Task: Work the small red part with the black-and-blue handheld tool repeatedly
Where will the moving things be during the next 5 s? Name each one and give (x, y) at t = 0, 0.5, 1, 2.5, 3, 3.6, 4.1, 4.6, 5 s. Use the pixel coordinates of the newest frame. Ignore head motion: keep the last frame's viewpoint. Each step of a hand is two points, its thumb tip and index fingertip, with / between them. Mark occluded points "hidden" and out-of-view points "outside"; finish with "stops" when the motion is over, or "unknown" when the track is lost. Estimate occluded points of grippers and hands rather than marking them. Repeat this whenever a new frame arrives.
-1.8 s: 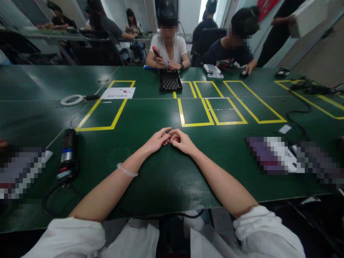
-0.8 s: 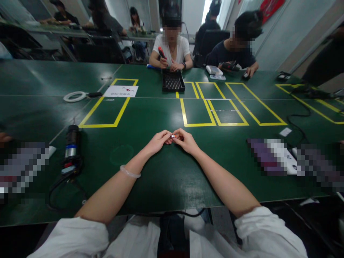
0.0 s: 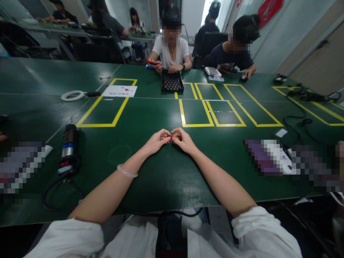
black-and-blue electric screwdriver: (68, 148) (68, 148) (68, 148) (68, 148) (84, 143) (99, 137) (161, 124) (166, 125) (167, 126)
left hand: (171, 139)/(170, 137) (170, 138)/(169, 136) (170, 139)/(169, 135) (102, 157)/(98, 146) unknown

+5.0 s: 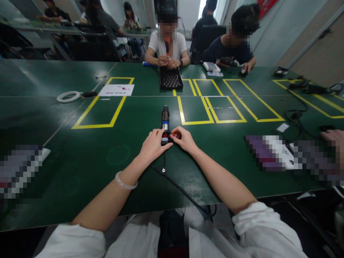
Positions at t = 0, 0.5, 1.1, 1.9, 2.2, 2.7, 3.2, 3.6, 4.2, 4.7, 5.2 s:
black-and-blue electric screwdriver: (165, 125) (166, 125) (166, 124) (141, 125) (104, 134) (66, 145) stops
small red part: (170, 135) (170, 136) (165, 136) (136, 138) (100, 149) (68, 159) (126, 142) (162, 131) (168, 134) stops
left hand: (170, 144)/(166, 130) (171, 143)/(166, 130) (172, 136)/(164, 126) (144, 137)/(137, 126) (111, 144)/(100, 135) (76, 156)/(62, 153) unknown

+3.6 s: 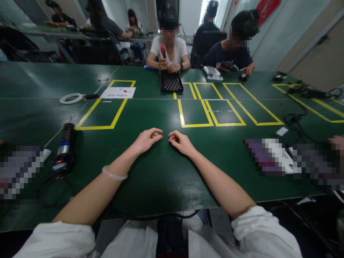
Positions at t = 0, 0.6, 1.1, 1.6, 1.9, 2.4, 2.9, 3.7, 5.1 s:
small red part: (161, 134) (167, 137) stops
left hand: (162, 137)/(162, 134) (166, 134)/(168, 136) (168, 138)/(168, 139) (169, 141)/(168, 138) (168, 141)/(167, 138) (168, 140)/(167, 137) (168, 141)/(167, 138) (168, 142)/(167, 138) (76, 162)/(68, 156)

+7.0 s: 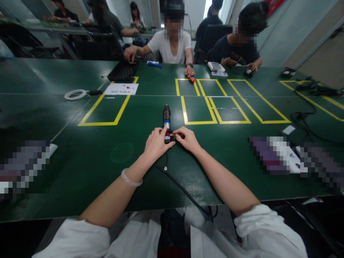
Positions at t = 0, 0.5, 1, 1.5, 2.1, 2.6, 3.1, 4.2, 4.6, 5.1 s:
black-and-blue electric screwdriver: (167, 124) (167, 124) (165, 124) (121, 135) (69, 149) stops
small red part: (171, 134) (170, 134) (165, 137) (118, 152) hidden hidden (85, 149) (174, 133) stops
left hand: (173, 142)/(167, 127) (176, 135)/(167, 123) (170, 136)/(164, 123) (127, 147)/(119, 135) (80, 164)/(68, 145) unknown

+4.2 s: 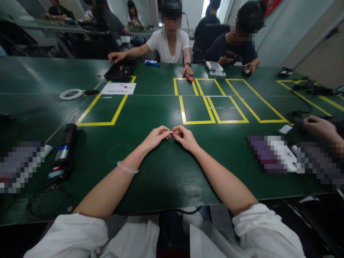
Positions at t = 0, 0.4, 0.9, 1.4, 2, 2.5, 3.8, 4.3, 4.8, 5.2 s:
black-and-blue electric screwdriver: (64, 150) (64, 150) (64, 150) (64, 150) (64, 150) (64, 150) (64, 150) (77, 147) (85, 145) (145, 130)

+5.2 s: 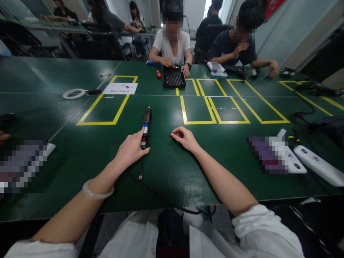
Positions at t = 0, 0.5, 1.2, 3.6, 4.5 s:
black-and-blue electric screwdriver: (146, 129) (167, 123) (166, 123) (66, 148) (66, 148)
small red part: (171, 135) (173, 134) (170, 134) (76, 150) (171, 133)
left hand: (149, 148)/(146, 131) (172, 142)/(169, 127) (174, 138)/(168, 124) (88, 150)/(83, 149) (169, 131)/(171, 132)

